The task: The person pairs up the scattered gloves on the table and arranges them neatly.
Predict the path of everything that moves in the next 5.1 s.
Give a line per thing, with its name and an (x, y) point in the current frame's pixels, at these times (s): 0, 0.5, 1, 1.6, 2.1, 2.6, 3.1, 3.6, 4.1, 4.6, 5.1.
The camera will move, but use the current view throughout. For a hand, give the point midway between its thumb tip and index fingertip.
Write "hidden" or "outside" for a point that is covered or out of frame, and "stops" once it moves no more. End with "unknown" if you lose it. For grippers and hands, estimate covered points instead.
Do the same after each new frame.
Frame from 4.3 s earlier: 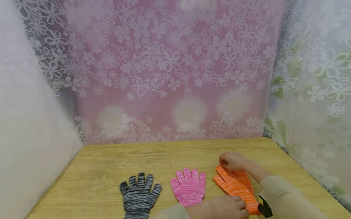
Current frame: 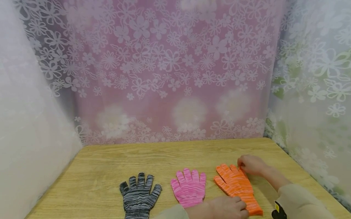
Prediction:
left hand: (159, 179) (159, 180) outside stops
right hand: (243, 167) (245, 167) (243, 166) (243, 171) (236, 166) (234, 167) (231, 166) (225, 165) (226, 163) (225, 164) (228, 168)

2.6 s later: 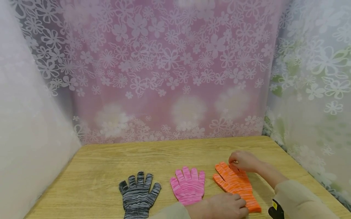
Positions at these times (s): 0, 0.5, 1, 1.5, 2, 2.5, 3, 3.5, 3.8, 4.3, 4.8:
left hand: outside (247, 218) (247, 217) (247, 217) (246, 218) (246, 218) (246, 218) (246, 216) (236, 199) (227, 189) (225, 189)
right hand: (233, 165) (229, 164) (224, 163) (225, 161) (224, 162) (227, 166) (232, 168) (246, 190) (248, 195) stops

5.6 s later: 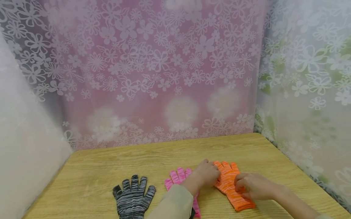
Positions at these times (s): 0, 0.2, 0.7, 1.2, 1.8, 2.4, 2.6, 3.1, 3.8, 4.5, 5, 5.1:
left hand: (221, 179) (221, 179) (217, 177) (215, 175) (229, 193) (241, 214) stops
right hand: (241, 195) (241, 195) (241, 195) (241, 195) (241, 194) (243, 193) (243, 191) (237, 168) (220, 162) (217, 162) (220, 163) (220, 163)

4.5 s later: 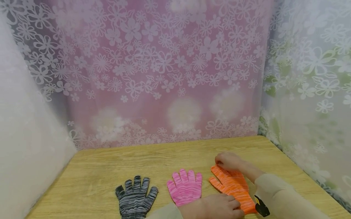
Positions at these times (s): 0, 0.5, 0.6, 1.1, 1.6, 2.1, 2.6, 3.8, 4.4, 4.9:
left hand: outside outside outside outside outside outside outside (244, 217) (231, 186) (228, 187)
right hand: (220, 164) (223, 165) (224, 166) (226, 166) (226, 165) (223, 165) (222, 166) (244, 196) (245, 200) (245, 199)

